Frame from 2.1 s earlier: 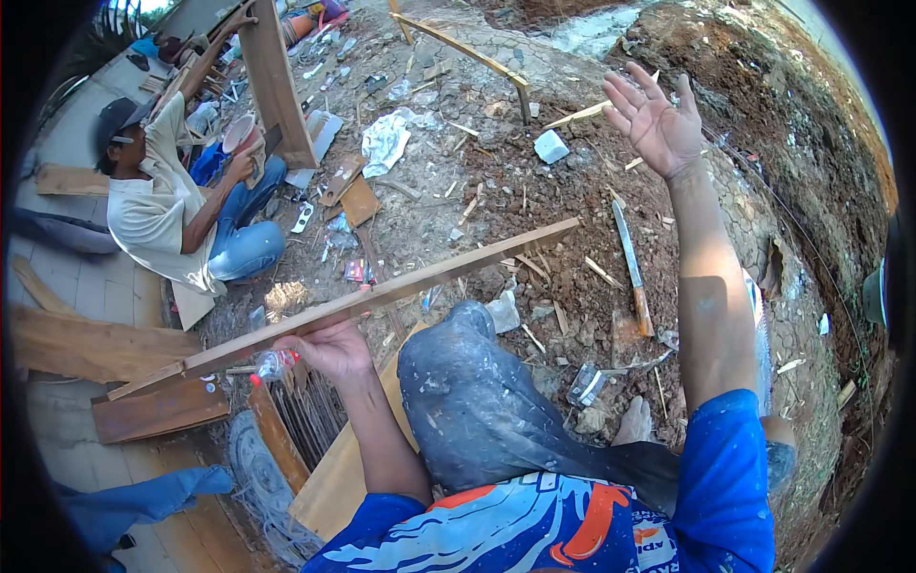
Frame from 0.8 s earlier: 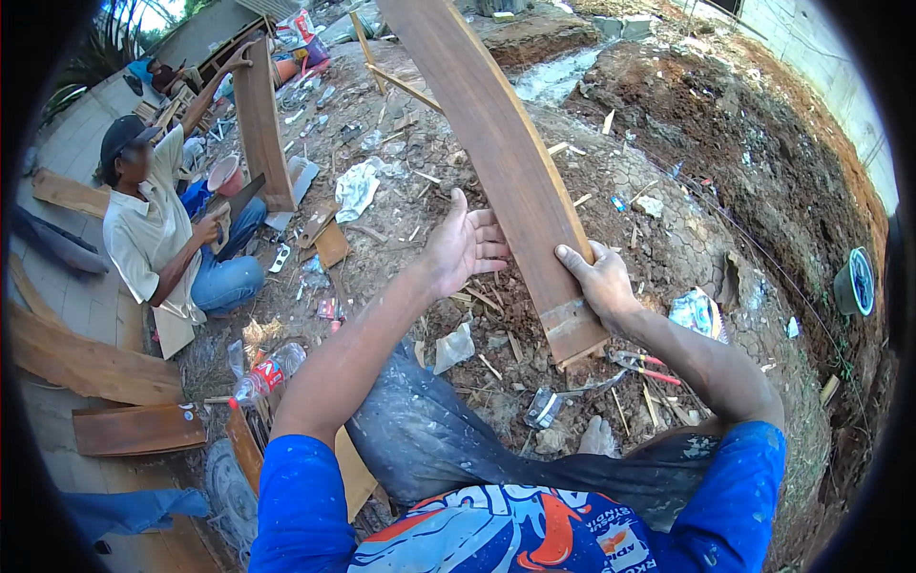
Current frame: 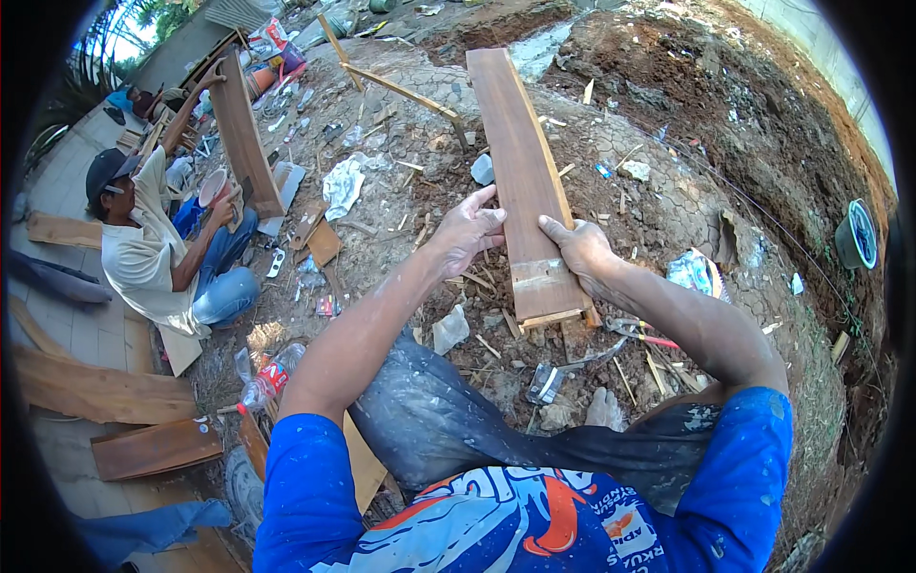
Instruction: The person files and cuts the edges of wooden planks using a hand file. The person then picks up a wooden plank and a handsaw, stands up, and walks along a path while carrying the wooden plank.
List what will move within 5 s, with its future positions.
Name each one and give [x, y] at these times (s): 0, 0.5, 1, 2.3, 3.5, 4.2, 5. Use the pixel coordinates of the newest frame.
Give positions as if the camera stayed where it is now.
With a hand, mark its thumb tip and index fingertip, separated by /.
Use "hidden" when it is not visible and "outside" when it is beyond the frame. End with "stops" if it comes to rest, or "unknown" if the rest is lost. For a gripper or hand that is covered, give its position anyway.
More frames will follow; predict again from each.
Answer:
long brown wooden plank: [524, 175] [513, 176] [473, 169] [292, 162] [311, 247] [315, 274] [321, 294]
long file-like blade with wooden handle: [365, 203] hidden hidden [555, 233] hidden [395, 250] [391, 268]
left hand: [504, 208]/[502, 192] [492, 194]/[490, 201] [486, 184]/[491, 184] [271, 172]/[274, 156] [215, 273]/[244, 217] [223, 315]/[257, 262] [222, 346]/[265, 294]
right hand: [540, 218]/[543, 229] [536, 217]/[539, 229] [521, 218]/[523, 240] [530, 254]/[554, 239] [446, 284]/[457, 272] [442, 296]/[455, 289] [450, 305]/[462, 301]

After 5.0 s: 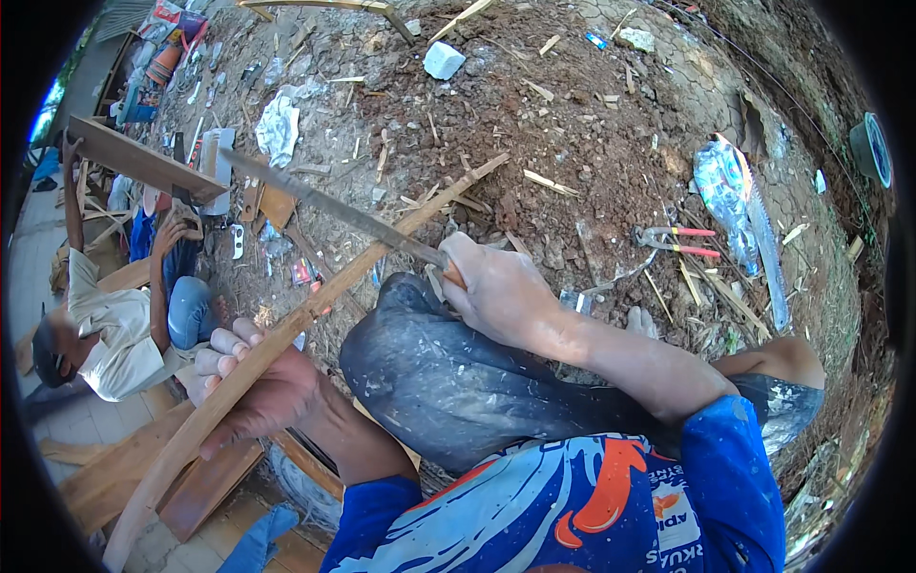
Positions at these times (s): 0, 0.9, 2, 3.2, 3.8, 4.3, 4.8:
long brown wooden plank: [286, 329] [198, 170] [191, 229] [195, 244] [196, 255] [201, 249] [193, 248]
long file-like blade with wooden handle: [369, 225] [465, 134] [416, 127] [415, 135] [417, 131] [457, 138] [451, 152]
left hand: [209, 459]/[215, 385] [97, 261]/[99, 174] [124, 311]/[118, 230] [136, 341]/[129, 252] [145, 350]/[139, 255] [149, 350]/[142, 257] [148, 344]/[130, 273]
right hand: [462, 260]/[477, 250] [483, 186]/[494, 189] [447, 196]/[469, 196] [453, 206]/[470, 201] [456, 208]/[472, 200] [481, 199]/[496, 194] [475, 201]/[491, 199]

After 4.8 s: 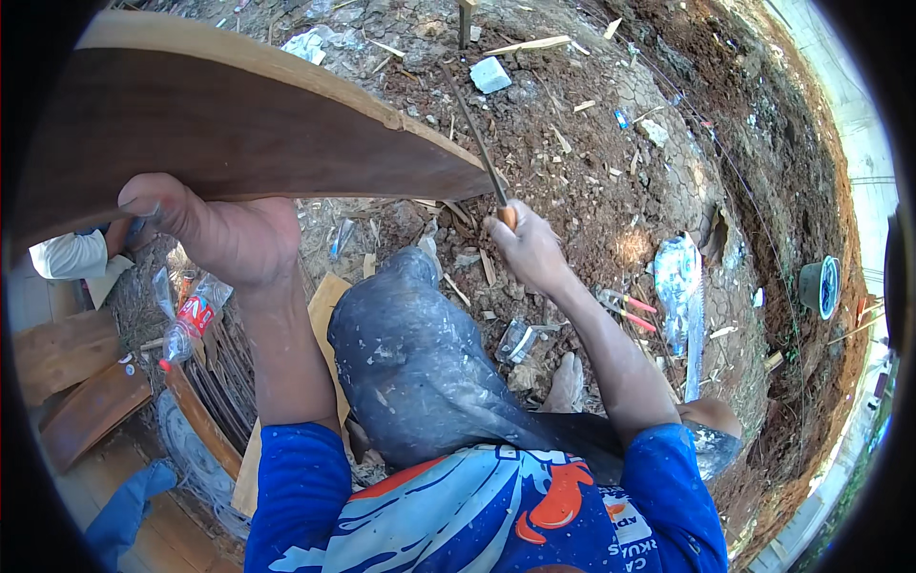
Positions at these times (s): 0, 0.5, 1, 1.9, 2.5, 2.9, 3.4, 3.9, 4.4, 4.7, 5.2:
long brown wooden plank: [243, 122] [220, 141] [221, 109] [218, 114] [208, 121] [218, 110] [201, 146] [227, 136] [214, 189] [212, 197] [207, 155]
long file-like blade with wooden handle: [487, 160] [492, 120] [486, 154] [481, 148] [491, 131] [488, 152] [484, 132] [533, 162] [545, 148] [543, 151] [391, 169]
left hand: [132, 213]/[136, 115] [124, 222]/[145, 112] [145, 190]/[172, 95] [145, 204]/[168, 111] [139, 187]/[184, 114] [137, 199]/[165, 111] [125, 220]/[151, 124] [131, 176]/[158, 113] [125, 243]/[147, 169] [123, 250]/[146, 173] [123, 207]/[141, 127]
right hand: [491, 212]/[502, 215] [486, 206]/[500, 211] [488, 221]/[498, 231] [490, 212]/[503, 214] [494, 212]/[507, 212] [492, 211]/[505, 216] [487, 210]/[500, 207] [536, 200]/[528, 217] [553, 239]/[542, 267] [557, 246]/[541, 275] [458, 251]/[468, 235]

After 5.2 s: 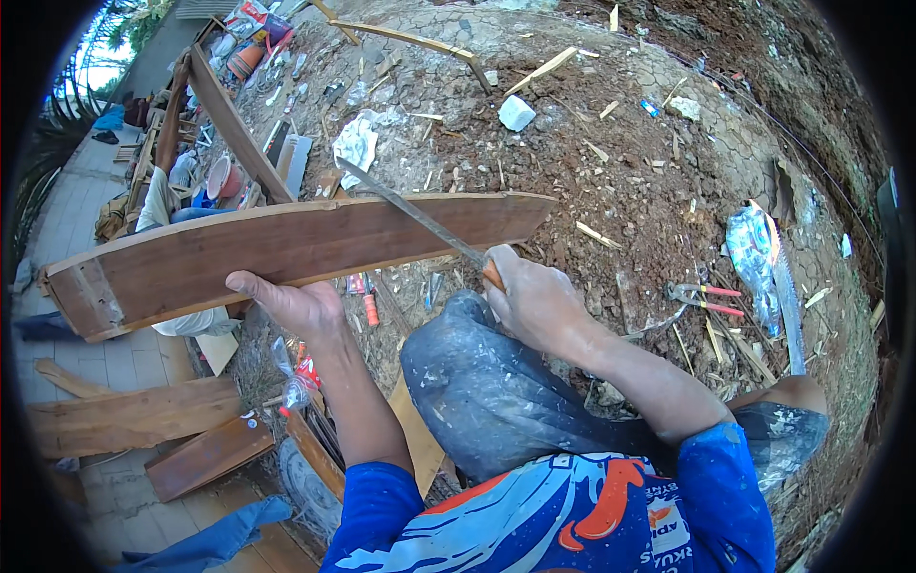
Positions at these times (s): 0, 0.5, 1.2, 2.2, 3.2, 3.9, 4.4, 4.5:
long brown wooden plank: [286, 245] [286, 253] [292, 257] [293, 250] [305, 281] [303, 279] [302, 292] [294, 300]
long file-like blade with wooden handle: [432, 226] [434, 225] [465, 220] [524, 215] [502, 227] [520, 221] [523, 229] [477, 237]
left hand: [232, 285]/[232, 232] [228, 295]/[231, 242] [235, 300]/[229, 248] [236, 297]/[239, 252] [245, 333]/[256, 270] [253, 329]/[256, 266] [255, 337]/[258, 274] [254, 339]/[257, 279]
right hand: [504, 280]/[512, 265] [506, 272]/[518, 260] [521, 267]/[528, 254] [540, 259]/[549, 252] [526, 276]/[538, 267] [537, 268]/[548, 261] [534, 274]/[546, 269] [529, 282]/[542, 276]

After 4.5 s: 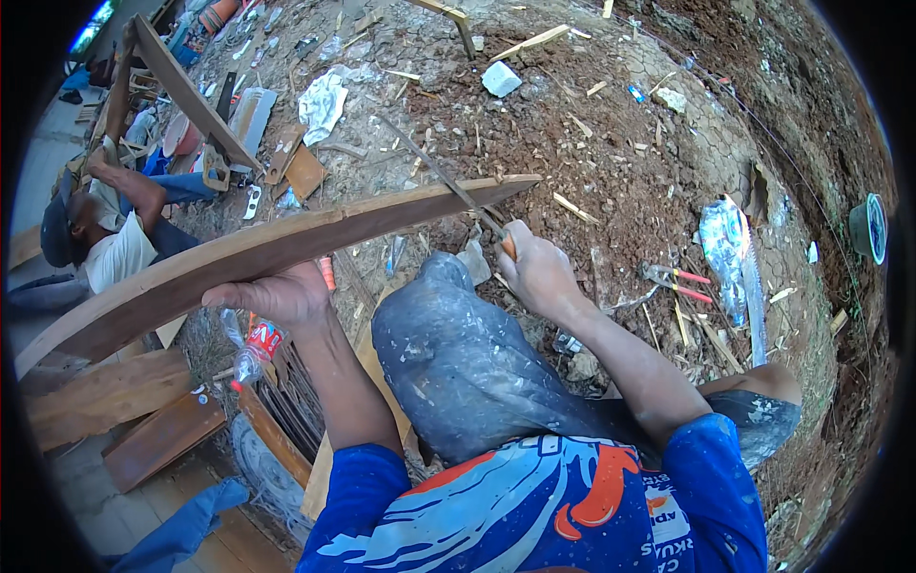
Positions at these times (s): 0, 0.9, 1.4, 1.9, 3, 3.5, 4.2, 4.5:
long brown wooden plank: [258, 251] [323, 102] [399, 89] [456, 153] [431, 122] [365, 132] [343, 188] [377, 162]
long file-like blade with wooden handle: [461, 193] [623, 104] [603, 92] [588, 119] [669, 114] [639, 83] [569, 97] [569, 94]
left hand: [210, 298]/[215, 225] [165, 89]/[202, 66] [242, 30]/[285, 14] [392, 95]/[414, 97] [357, 72]/[405, 72] [325, 94]/[384, 75] [321, 94]/[353, 89] [318, 93]/[372, 75]
right hand: [513, 245]/[526, 241] [609, 145]/[612, 152] [587, 165]/[589, 150] [549, 153]/[549, 145] [632, 115]/[631, 118] [605, 126]/[609, 126] [556, 163]/[560, 168] [564, 156]/[568, 163]

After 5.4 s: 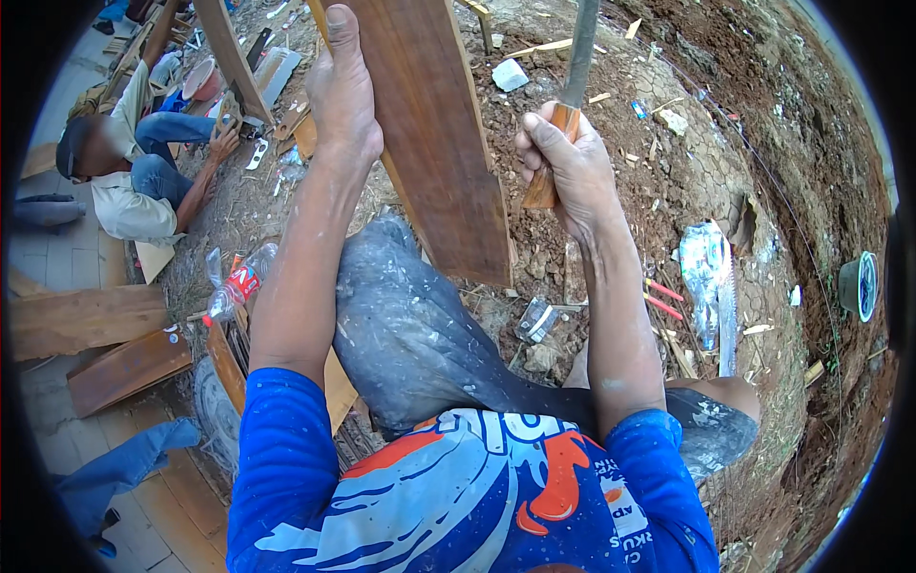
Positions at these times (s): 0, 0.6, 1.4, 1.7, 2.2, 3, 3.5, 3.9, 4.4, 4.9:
long brown wooden plank: [408, 72] [417, 67] [391, 67] [394, 70] [367, 55] [265, 166] [245, 171] [290, 59] [354, 54] [352, 24]
long file-like blade with wooden handle: [575, 86] [515, 96] [531, 96] [534, 96] [535, 92] [476, 101] [490, 94] [521, 86] [526, 86] [553, 89]
left hand: [340, 14]/[367, 19] [347, 12]/[368, 3] [300, 22]/[332, 0] [310, 18]/[332, 7] [276, 32]/[314, 1] [213, 113]/[241, 98] [204, 120]/[231, 116] [223, 65]/[272, 39] [306, 32]/[331, 32] [307, 29]/[331, 28]
right hand: [527, 117]/[536, 124] [488, 172]/[510, 152] [503, 170]/[518, 151] [503, 168]/[518, 150] [498, 169]/[514, 146] [461, 203]/[478, 175] [470, 179]/[487, 162] [479, 183]/[503, 160] [505, 166]/[524, 156] [510, 150]/[527, 144]

